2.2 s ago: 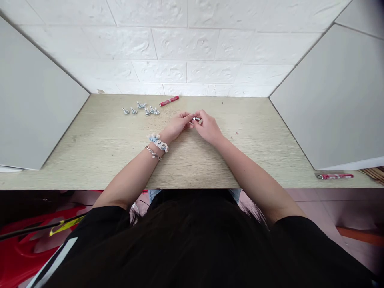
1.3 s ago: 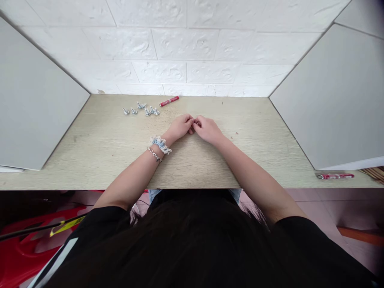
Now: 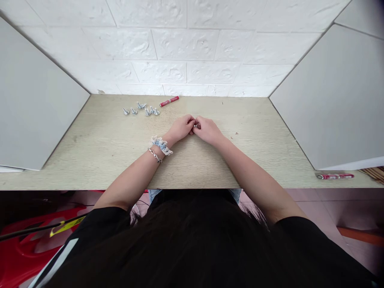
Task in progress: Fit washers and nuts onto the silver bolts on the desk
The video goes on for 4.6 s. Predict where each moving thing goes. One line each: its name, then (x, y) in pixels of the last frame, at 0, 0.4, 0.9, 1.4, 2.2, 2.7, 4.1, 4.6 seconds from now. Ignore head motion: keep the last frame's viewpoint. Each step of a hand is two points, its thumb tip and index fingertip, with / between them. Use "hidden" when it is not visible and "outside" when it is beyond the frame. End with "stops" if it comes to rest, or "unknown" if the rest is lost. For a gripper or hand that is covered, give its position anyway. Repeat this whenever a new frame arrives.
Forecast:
right hand: (194, 127)/(194, 127) (194, 125)/(193, 128) (193, 122)/(191, 127) (192, 123)/(191, 119) (191, 122)/(192, 122) (192, 121)/(194, 121) (193, 127)/(191, 128) (192, 129)/(191, 129)

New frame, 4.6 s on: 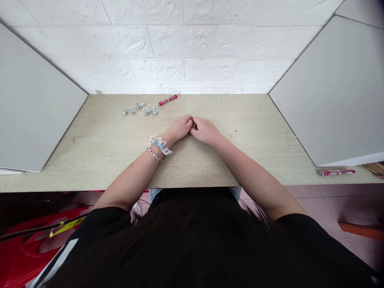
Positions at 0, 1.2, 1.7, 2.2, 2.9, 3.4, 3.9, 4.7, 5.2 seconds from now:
left hand: (190, 121)/(193, 127) (192, 114)/(192, 119) (190, 113)/(191, 116) (191, 114)/(191, 117) (192, 115)/(194, 119) (190, 118)/(193, 123) (189, 119)/(193, 124) (190, 116)/(193, 122) (196, 116)/(195, 121)
right hand: (191, 127)/(190, 127) (192, 117)/(191, 122) (190, 120)/(188, 121) (190, 118)/(190, 124) (190, 121)/(190, 121) (191, 124)/(190, 125) (192, 125)/(190, 126) (192, 121)/(190, 122) (193, 121)/(194, 118)

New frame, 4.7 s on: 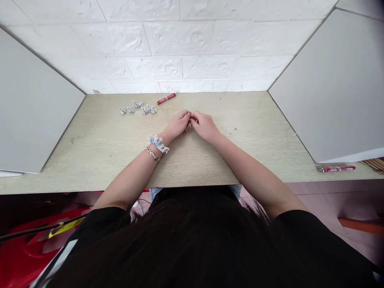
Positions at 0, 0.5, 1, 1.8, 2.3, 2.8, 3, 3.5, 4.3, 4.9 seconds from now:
silver bolt: (190, 123) (195, 116) (193, 116) (191, 116) (190, 116) (190, 115) (189, 114) (188, 115) hidden hidden
left hand: (189, 115)/(192, 120) (194, 114)/(193, 119) (188, 109)/(189, 116) (186, 109)/(187, 115) (186, 110)/(187, 114) (185, 112)/(188, 114) (185, 112)/(188, 114) (185, 114)/(188, 114) (186, 117)/(190, 118) (187, 118)/(190, 119)

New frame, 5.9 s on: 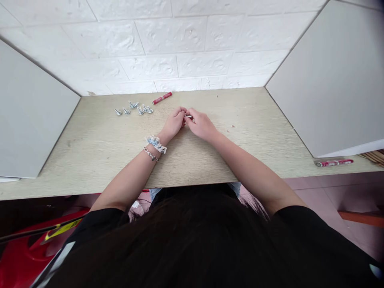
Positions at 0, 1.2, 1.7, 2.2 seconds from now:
silver bolt: (188, 117) (185, 114) (157, 110) (130, 105)
left hand: (184, 114)/(187, 115) (186, 111)/(186, 115) (146, 92)/(150, 90) (133, 105)/(128, 101)
right hand: (185, 118)/(183, 117) (186, 116)/(184, 109) (187, 116)/(183, 108) (186, 118)/(182, 112)

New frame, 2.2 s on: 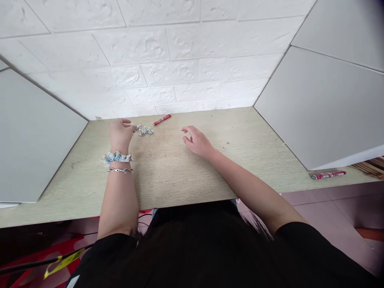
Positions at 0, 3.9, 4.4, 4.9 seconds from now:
silver bolt: (133, 126) (140, 140) stops

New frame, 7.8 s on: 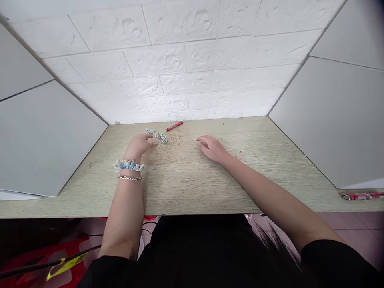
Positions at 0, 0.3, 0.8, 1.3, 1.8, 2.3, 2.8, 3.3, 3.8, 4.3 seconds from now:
silver bolt: (154, 144) (153, 144) (183, 148) (204, 136) (200, 135) (198, 135) (201, 139) (202, 142) (199, 141) (198, 141)
flat silver washer: (211, 152) (211, 152) (202, 139) (202, 141) (202, 142) (203, 142) (204, 140) (203, 138) (201, 139) (200, 141)
left hand: (156, 144)/(154, 139) (153, 147)/(152, 149) (183, 151)/(185, 151) (207, 138)/(206, 140) (202, 136)/(202, 139) (200, 136)/(199, 138) (203, 141)/(202, 142) (204, 147)/(201, 145) (202, 143)/(198, 144) (202, 144)/(198, 135)
right hand: (202, 144)/(195, 142) (207, 140)/(202, 138) (202, 141)/(200, 142) (202, 144)/(202, 143) (202, 142)/(203, 141) (202, 144)/(204, 142) (204, 145)/(201, 141) (205, 138)/(200, 136) (203, 140)/(197, 138) (203, 144)/(195, 142)

